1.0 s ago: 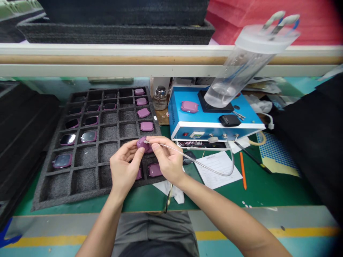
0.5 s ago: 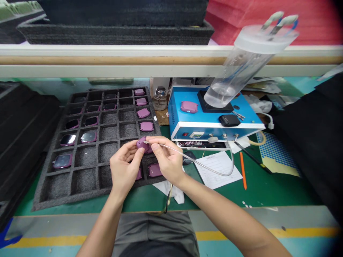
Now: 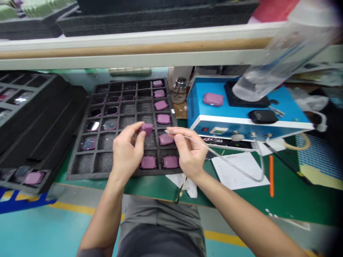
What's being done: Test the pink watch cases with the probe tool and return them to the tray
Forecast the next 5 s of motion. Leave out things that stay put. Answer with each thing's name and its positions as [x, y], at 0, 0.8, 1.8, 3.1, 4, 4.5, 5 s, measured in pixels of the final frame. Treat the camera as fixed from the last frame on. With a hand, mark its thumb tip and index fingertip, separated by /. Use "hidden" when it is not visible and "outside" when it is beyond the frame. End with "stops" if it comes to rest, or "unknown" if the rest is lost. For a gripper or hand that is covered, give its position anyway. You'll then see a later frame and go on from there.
pink watch case: [146, 129] [147, 141] stops
pink watch case: [129, 98] [128, 93] [159, 134] [160, 131] stops
left hand: [146, 133]/[147, 126] [131, 90]/[128, 90] [164, 137]/[161, 132] stops

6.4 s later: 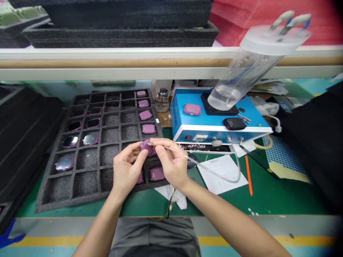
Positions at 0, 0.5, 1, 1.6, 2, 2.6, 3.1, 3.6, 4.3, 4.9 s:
pink watch case: [146, 146] [131, 136] [130, 133] stops
pink watch case: [113, 98] [113, 98] [111, 100] [150, 152] [148, 151] [145, 152] [143, 151] [148, 146] stops
left hand: [150, 151]/[146, 144] [127, 133]/[135, 131] [116, 104]/[115, 100] [151, 154]/[151, 147] [150, 152]/[148, 146] [149, 152]/[149, 146] [149, 152]/[150, 145] [149, 150]/[148, 143] stops
right hand: [157, 146]/[152, 145] [159, 151]/[154, 149] [157, 151]/[152, 150] [164, 151]/[159, 150] [162, 149]/[157, 147] [162, 149]/[156, 148] [161, 149]/[155, 148] [160, 146]/[155, 146] stops

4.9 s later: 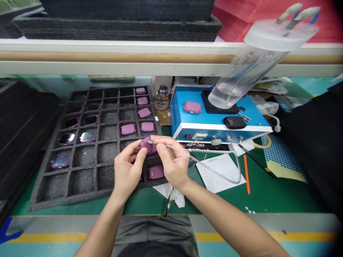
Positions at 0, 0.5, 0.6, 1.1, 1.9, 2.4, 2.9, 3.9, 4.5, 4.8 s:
probe tool with clear tube: [170, 147] [170, 146] [170, 146] [170, 147] [163, 158] [164, 160] [166, 155] [167, 151] stops
pink watch case: [147, 146] [147, 146] [147, 146] [146, 146] [130, 117] [127, 116] stops
pink watch case: [87, 136] [87, 136] [87, 136] [87, 136] hidden hidden [88, 140] [143, 149] stops
left hand: [148, 148]/[147, 140] [148, 148]/[147, 141] [147, 149]/[147, 141] [148, 149]/[146, 141] [126, 113]/[133, 112] [89, 140]/[95, 133] [91, 137]/[94, 129] [147, 151]/[143, 142] stops
right hand: [159, 144]/[153, 143] [159, 144]/[154, 143] [159, 145]/[153, 143] [158, 144]/[153, 144] [152, 157]/[145, 157] [151, 158]/[146, 157] [154, 154]/[148, 153] [157, 151]/[153, 148] stops

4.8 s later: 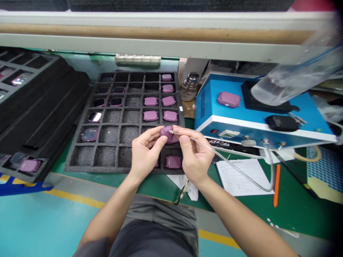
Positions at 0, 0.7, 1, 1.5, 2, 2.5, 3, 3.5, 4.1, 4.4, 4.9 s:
pink watch case: [167, 133] [170, 130] [169, 130] [169, 130] [169, 131] [169, 130] [169, 130] [168, 130] [167, 131] [154, 89] [151, 86]
left hand: [169, 137]/[166, 128] [171, 135]/[165, 125] [171, 135]/[164, 126] [171, 135]/[165, 125] [171, 135]/[164, 125] [171, 134]/[164, 126] [170, 135]/[165, 125] [170, 135]/[164, 126] [171, 137]/[165, 127] [152, 92]/[159, 86] [118, 106]/[123, 102]

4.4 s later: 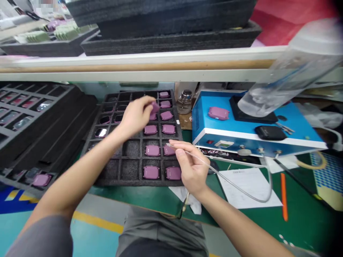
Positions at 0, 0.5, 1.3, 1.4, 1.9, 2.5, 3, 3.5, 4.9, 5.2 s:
pink watch case: [119, 119] [120, 122] [165, 143] [165, 143] [165, 144] [165, 144] [166, 143] stops
left hand: [153, 110]/[158, 104] [124, 122]/[128, 118] [172, 147]/[168, 138] [172, 147]/[168, 137] [171, 148]/[168, 137] [171, 148]/[168, 137] [171, 147]/[167, 136] stops
right hand: [178, 150]/[173, 149] [177, 151]/[171, 149] [181, 149]/[175, 147] [179, 148]/[174, 147] [179, 148]/[174, 146] [179, 148]/[174, 145] stops

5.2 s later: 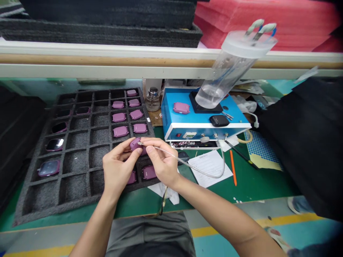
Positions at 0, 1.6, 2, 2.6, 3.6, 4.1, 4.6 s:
probe tool with clear tube: [159, 148] [159, 153] [156, 156] [158, 156] [155, 154] stops
pink watch case: [136, 145] [117, 99] stops
pink watch case: [83, 111] hidden [87, 118] [127, 154] [134, 152] [134, 151] [134, 148]
right hand: [149, 147]/[143, 146] [147, 152]/[142, 151] [146, 155]/[142, 155] [149, 155]/[145, 153] [146, 154]/[141, 153] [146, 153]/[141, 153] [145, 150]/[140, 150]

